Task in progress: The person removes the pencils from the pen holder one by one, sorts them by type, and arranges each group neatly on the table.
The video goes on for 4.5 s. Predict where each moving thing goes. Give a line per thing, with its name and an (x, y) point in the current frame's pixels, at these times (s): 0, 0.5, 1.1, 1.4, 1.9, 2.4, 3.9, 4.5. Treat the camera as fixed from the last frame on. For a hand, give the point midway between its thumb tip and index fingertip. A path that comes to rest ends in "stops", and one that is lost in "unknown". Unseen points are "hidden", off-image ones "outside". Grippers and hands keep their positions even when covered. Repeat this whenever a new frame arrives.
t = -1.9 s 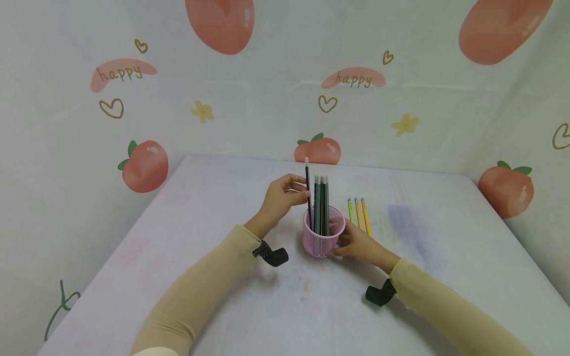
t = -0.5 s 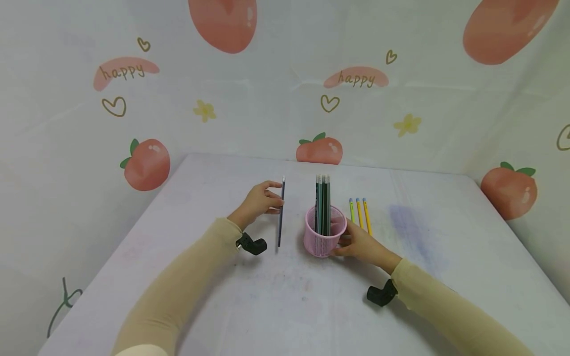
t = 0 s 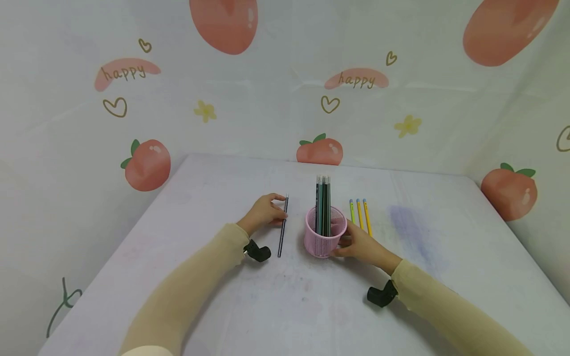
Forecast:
left hand: (284, 209) (286, 211) (287, 213) (287, 213) (286, 212) (292, 183) (317, 199) (310, 189)

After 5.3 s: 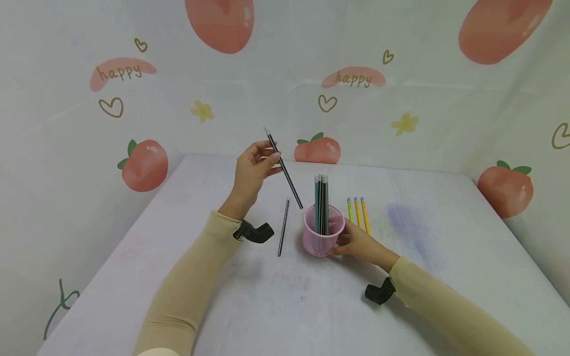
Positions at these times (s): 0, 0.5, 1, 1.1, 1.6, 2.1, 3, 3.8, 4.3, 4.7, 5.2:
dark blue striped pencil: (284, 169) (274, 185) (274, 212) (274, 217) (275, 226) (276, 227) (277, 228) stops
left hand: (276, 150) (268, 159) (275, 188) (275, 193) (277, 205) (279, 208) (279, 209) (278, 205) (286, 186) (305, 186) (314, 196)

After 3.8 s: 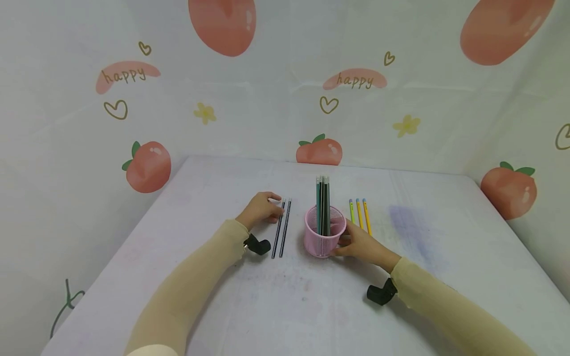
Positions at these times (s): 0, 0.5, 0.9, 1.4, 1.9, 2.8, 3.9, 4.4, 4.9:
teal pencil: hidden (318, 206) (318, 206) (318, 206) (318, 206) (309, 192) (278, 198) (271, 220) (270, 227)
left hand: (280, 206) (288, 187) (307, 187) (315, 197) (317, 200) (304, 176) (275, 177) (273, 199) (272, 207)

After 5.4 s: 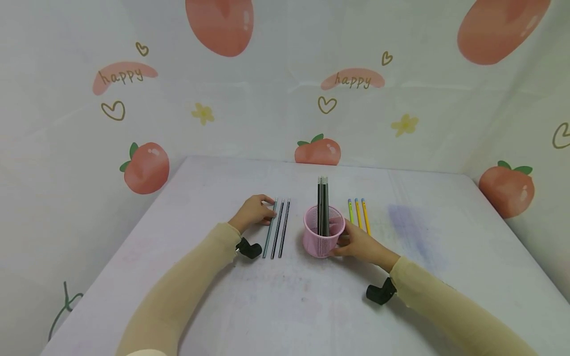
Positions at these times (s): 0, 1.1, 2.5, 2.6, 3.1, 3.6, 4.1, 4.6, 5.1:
black striped pencil: hidden hidden hidden hidden hidden (321, 208) (325, 208) (333, 212) (333, 212)
black striped pencil: hidden hidden hidden hidden hidden (323, 208) (327, 208) (335, 212) (336, 212)
left hand: (273, 210) (273, 210) (291, 182) (297, 183) (314, 191) (318, 192) (321, 194) (331, 204) (328, 201)

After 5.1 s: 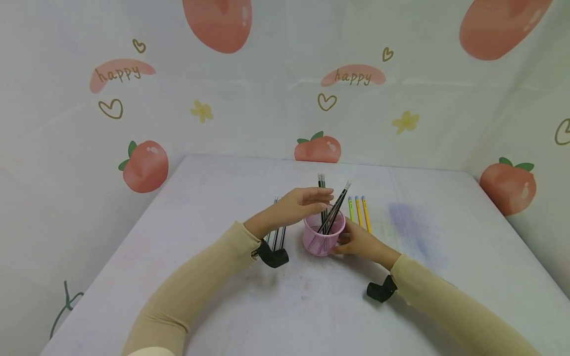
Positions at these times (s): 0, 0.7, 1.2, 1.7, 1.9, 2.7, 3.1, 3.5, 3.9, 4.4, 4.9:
teal pencil: hidden (325, 203) (325, 203) (325, 203) (325, 203) (325, 203) (325, 203) (325, 203) (326, 204) (326, 203) (319, 193)
black striped pencil: (333, 211) (333, 211) (333, 211) (339, 213) (341, 214) (346, 220) stops
black striped pencil: (321, 184) (321, 184) (321, 204) (326, 205) (331, 206) stops
left hand: (329, 199) (311, 184) (315, 185) (321, 190) (326, 194) (325, 190) (315, 184) (322, 193) (324, 198) (325, 199) (319, 185)

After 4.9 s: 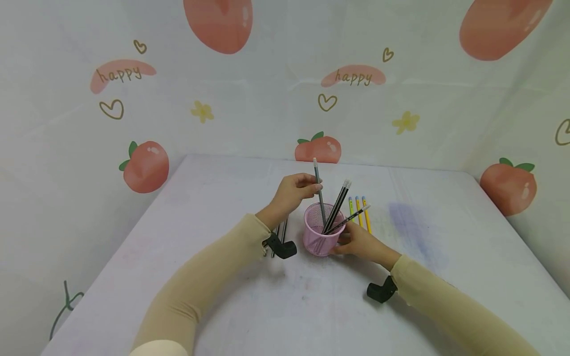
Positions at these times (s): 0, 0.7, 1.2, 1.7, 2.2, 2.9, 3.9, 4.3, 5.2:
teal pencil: (320, 193) (295, 164) (280, 173) (269, 207) (265, 223) (265, 226) (266, 227) (266, 227) (265, 233)
left hand: (319, 185) (290, 148) (276, 151) (270, 184) (266, 205) (266, 210) (266, 209) (267, 209) (267, 196)

